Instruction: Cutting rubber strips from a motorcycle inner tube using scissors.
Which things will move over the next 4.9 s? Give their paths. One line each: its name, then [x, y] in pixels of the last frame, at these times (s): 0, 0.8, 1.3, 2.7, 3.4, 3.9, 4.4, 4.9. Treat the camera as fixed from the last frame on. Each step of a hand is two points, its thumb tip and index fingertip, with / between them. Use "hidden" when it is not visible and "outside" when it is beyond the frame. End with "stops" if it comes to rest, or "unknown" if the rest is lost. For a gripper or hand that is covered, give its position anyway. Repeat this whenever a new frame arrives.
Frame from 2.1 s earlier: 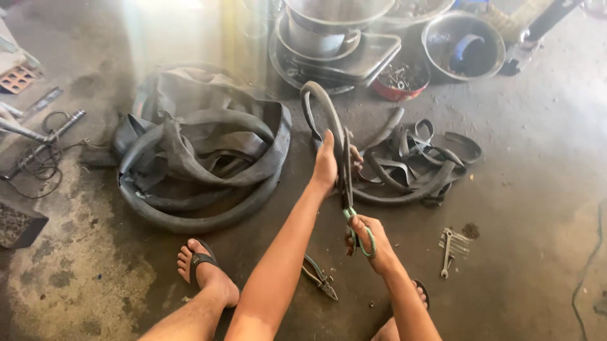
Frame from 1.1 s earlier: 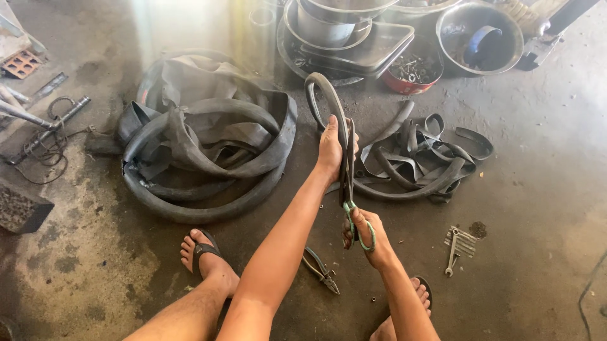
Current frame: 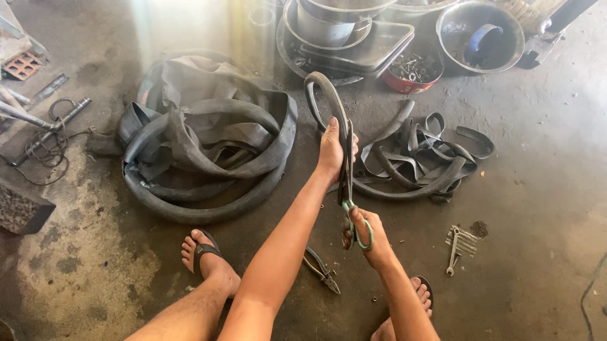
green-handled scissors: [347, 190] [356, 189] [363, 186] [340, 205] [342, 205] [341, 205] [347, 201] [351, 202]
long black inner tube piece: [340, 121] [352, 127] [362, 131] [331, 136] [333, 133] [333, 133] [342, 138] [346, 140]
left hand: [332, 118]/[349, 128] [343, 131]/[357, 144] [351, 144]/[365, 156] [318, 127]/[338, 129] [320, 125]/[342, 128] [321, 125]/[342, 129] [331, 134]/[349, 139] [334, 137]/[352, 141]
right hand: [354, 208]/[347, 228] [360, 205]/[356, 226] [373, 202]/[358, 221] [345, 232]/[338, 240] [341, 229]/[343, 238] [339, 229]/[343, 239] [352, 226]/[346, 238] [352, 222]/[352, 237]

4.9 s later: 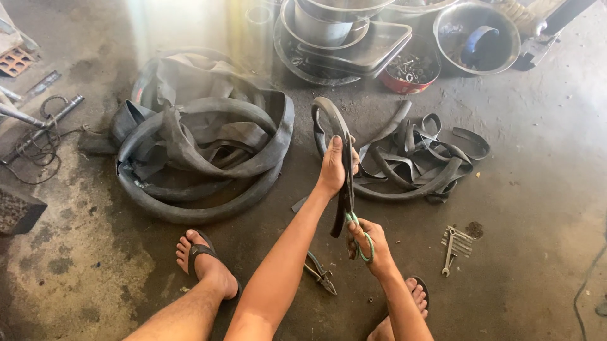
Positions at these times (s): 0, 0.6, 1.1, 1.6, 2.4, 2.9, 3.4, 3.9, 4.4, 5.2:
green-handled scissors: [350, 202] [339, 210] [344, 204] [346, 202] [346, 202] [348, 201] [356, 199] [355, 200] [347, 207] [348, 204]
long black inner tube piece: [345, 140] [322, 138] [334, 137] [334, 135] [335, 134] [341, 139] [353, 145] [349, 143] [329, 116] [331, 125]
left hand: [334, 137]/[351, 141] [297, 114]/[323, 110] [320, 123]/[339, 120] [320, 120]/[342, 120] [322, 119]/[343, 120] [328, 128]/[348, 130] [344, 138]/[360, 143] [337, 132]/[360, 136] [299, 90]/[331, 76] [313, 105]/[336, 102]
right hand: [350, 222]/[351, 237] [347, 238]/[340, 244] [362, 233]/[343, 243] [359, 230]/[348, 243] [347, 228]/[350, 238] [354, 226]/[350, 239] [363, 222]/[357, 238] [356, 223]/[356, 238] [357, 247]/[348, 244] [353, 234]/[350, 240]

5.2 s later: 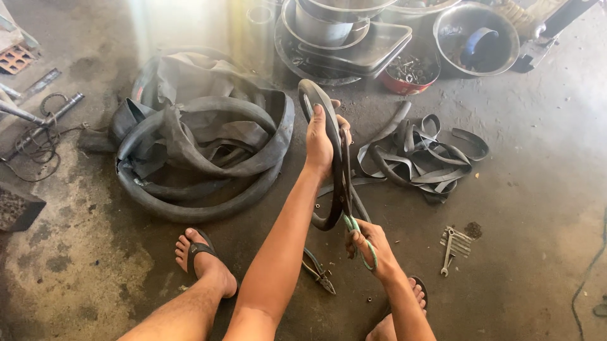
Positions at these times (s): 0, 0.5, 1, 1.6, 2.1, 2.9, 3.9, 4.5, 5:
green-handled scissors: [347, 205] [347, 204] [346, 205] [355, 200] [358, 201] [365, 199] [349, 204] stops
long black inner tube piece: [331, 125] [330, 124] [331, 125] [350, 135] [350, 135] [359, 144] [333, 118] stops
left hand: [313, 105]/[337, 103] [313, 105]/[336, 104] [316, 107]/[338, 105] [336, 123]/[356, 122] [339, 122]/[357, 122] [349, 136]/[372, 140] [321, 85]/[318, 63] [317, 90]/[323, 97] [316, 89]/[325, 95]
right hand: [353, 234]/[349, 241] [345, 231]/[347, 239] [344, 230]/[348, 242] [360, 225]/[356, 238] [357, 225]/[358, 236] [371, 223]/[365, 235] [362, 243]/[347, 243] [355, 237]/[347, 243] [347, 233]/[350, 242]

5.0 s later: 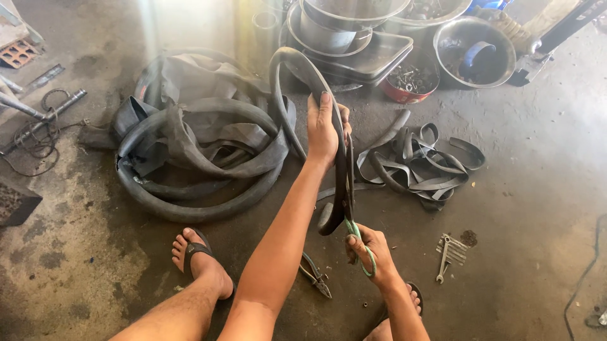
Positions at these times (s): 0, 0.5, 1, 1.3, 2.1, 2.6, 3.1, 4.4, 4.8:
green-handled scissors: [348, 208] [348, 209] [354, 205] [356, 205] [352, 207] [345, 209] [346, 212] [347, 209] [363, 205]
long black inner tube piece: [337, 123] [336, 123] [350, 132] [351, 132] [339, 127] [331, 131] [333, 137] [334, 138] [355, 147]
left hand: [323, 92]/[331, 98] [323, 94]/[332, 97] [340, 111]/[347, 106] [341, 113]/[349, 110] [323, 104]/[339, 101] [318, 103]/[332, 102] [317, 112]/[334, 111] [320, 115]/[334, 114] [346, 132]/[355, 138]
right hand: [348, 237]/[349, 246] [343, 235]/[350, 247] [360, 238]/[351, 244] [356, 232]/[354, 241] [354, 235]/[355, 246] [362, 242]/[345, 249] [371, 243]/[345, 251] [355, 235]/[350, 247] [380, 230]/[360, 244]

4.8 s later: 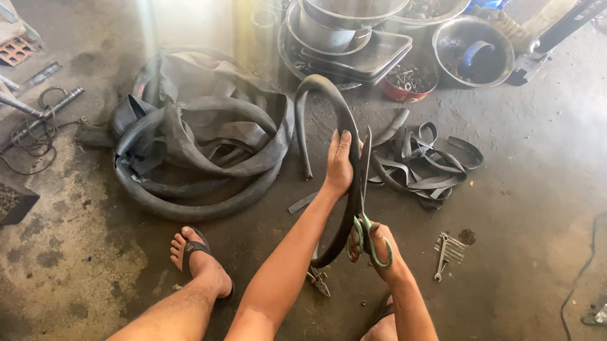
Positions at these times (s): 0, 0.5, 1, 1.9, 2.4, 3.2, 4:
green-handled scissors: [361, 205] [360, 203] [358, 204] [348, 210] [348, 208] [345, 209] [343, 211]
long black inner tube piece: [354, 147] [353, 147] [353, 148] [336, 143] [337, 143] [331, 142] [331, 146]
left hand: [345, 132]/[354, 137] [343, 133]/[353, 136] [340, 131]/[355, 132] [315, 106]/[329, 103] [311, 105]/[329, 103] [303, 100]/[324, 95] [315, 103]/[322, 89]
right hand: [378, 230]/[359, 244] [371, 226]/[360, 242] [365, 227]/[361, 243] [374, 246]/[348, 251] [374, 241]/[354, 252] [363, 241]/[353, 251] [369, 244]/[343, 251]

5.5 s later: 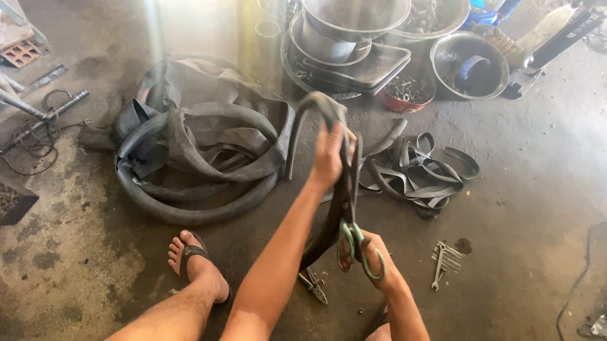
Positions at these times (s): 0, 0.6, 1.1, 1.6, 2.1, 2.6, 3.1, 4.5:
long black inner tube piece: [345, 156] [354, 160] [354, 159] [325, 159] [330, 158] [330, 159] [330, 159] [343, 162]
left hand: [335, 122]/[342, 108] [349, 130]/[355, 115] [345, 129]/[353, 120] [298, 98]/[309, 94] [314, 103]/[322, 92] [312, 104]/[321, 93] [317, 103]/[322, 94] [337, 118]/[342, 105]
right hand: [371, 244]/[350, 255] [371, 236]/[359, 249] [362, 235]/[356, 247] [360, 254]/[343, 258] [363, 248]/[343, 250] [356, 247]/[346, 255] [352, 246]/[345, 252] [357, 238]/[354, 250]

